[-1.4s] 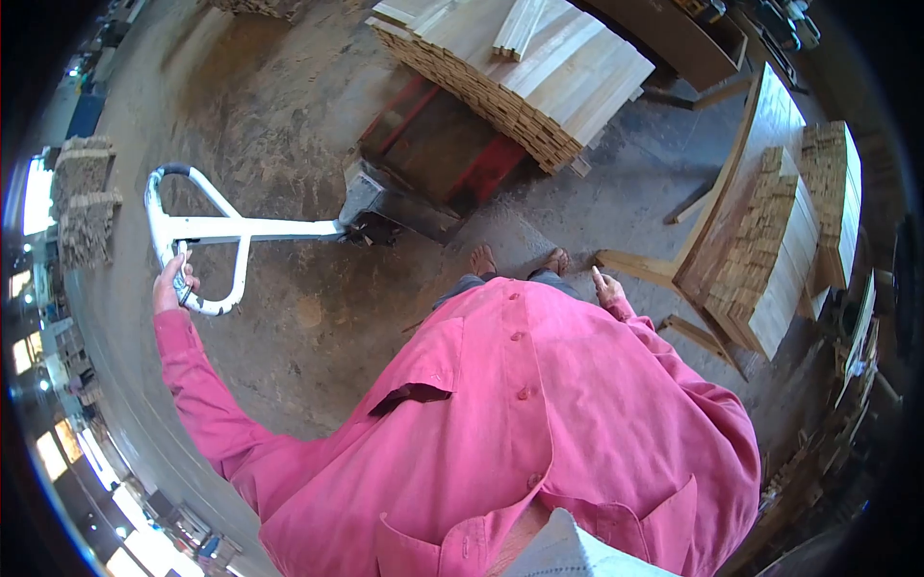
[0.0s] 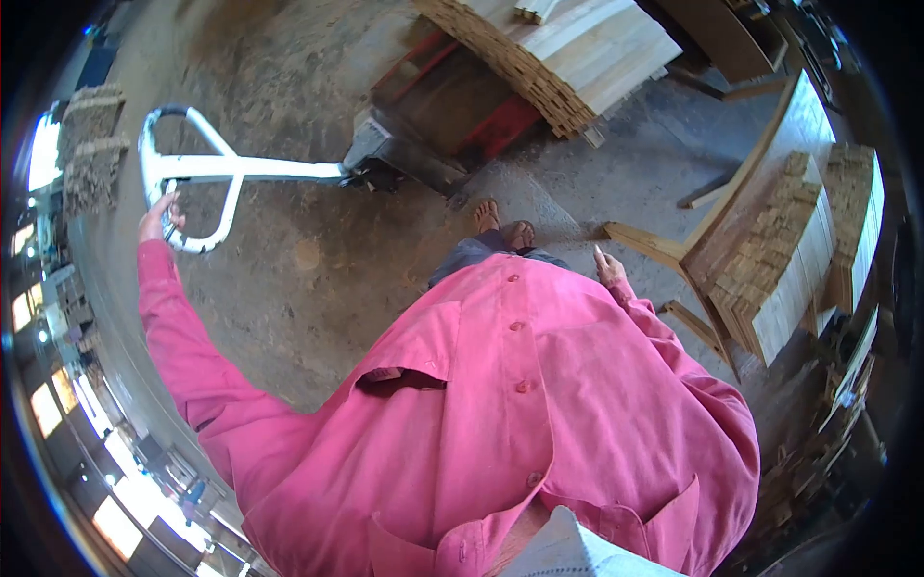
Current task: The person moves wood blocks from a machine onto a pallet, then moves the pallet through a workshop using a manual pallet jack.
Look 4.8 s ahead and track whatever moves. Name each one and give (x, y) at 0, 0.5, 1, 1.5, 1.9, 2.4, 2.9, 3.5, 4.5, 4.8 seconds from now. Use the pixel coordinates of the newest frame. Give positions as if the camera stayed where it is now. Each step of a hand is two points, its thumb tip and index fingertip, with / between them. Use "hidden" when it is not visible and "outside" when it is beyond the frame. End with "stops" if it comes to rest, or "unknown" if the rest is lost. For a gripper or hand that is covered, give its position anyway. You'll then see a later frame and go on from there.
red manual pallet jack with white handle: (393, 149) (410, 149) (414, 150) (397, 150) (395, 149) (397, 147) (403, 142) (401, 142) (337, 171) (316, 181)
left hand: (172, 193)/(175, 195) (172, 188)/(173, 192) (168, 189)/(168, 195) (168, 196)/(166, 207) (169, 199)/(166, 209) (166, 198)/(165, 207) (168, 202)/(164, 215) (167, 207)/(163, 219) (141, 247)/(140, 254) (136, 265)/(139, 269)
right hand: (596, 249)/(598, 257) (599, 268)/(599, 274) (609, 273)/(610, 279) (603, 274)/(604, 283) (601, 273)/(605, 279) (598, 273)/(601, 279) (596, 260)/(601, 265) (601, 270)/(604, 277) (541, 269)/(547, 278) (522, 293)/(533, 299)

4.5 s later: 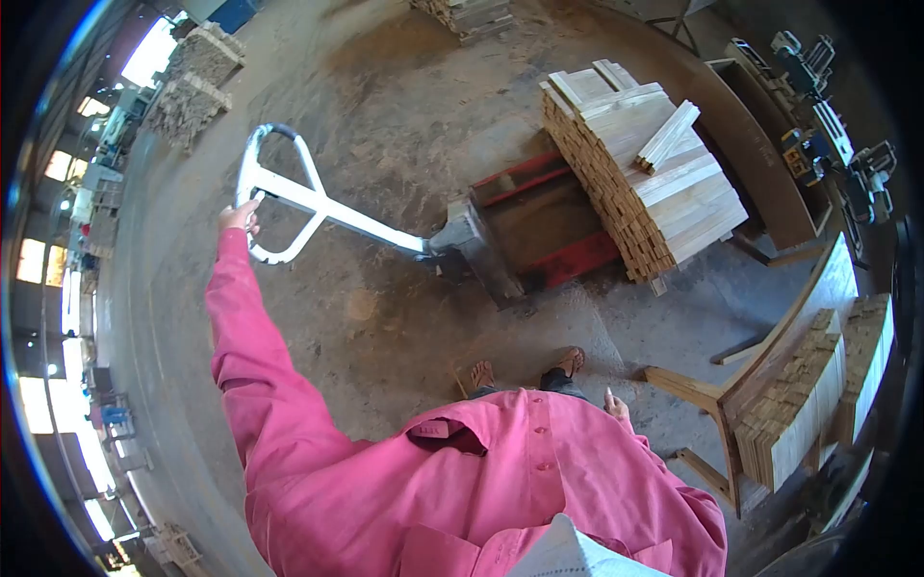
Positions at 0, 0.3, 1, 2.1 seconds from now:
red manual pallet jack with white handle: (474, 242) (446, 242) (442, 264) (521, 275)
left hand: (257, 197)/(250, 203) (232, 212)/(230, 218) (245, 203)/(219, 206) (583, 334)/(569, 320)
right hand: (608, 389)/(606, 399) (589, 405)/(591, 415) (588, 430)/(590, 439) (726, 369)/(719, 370)

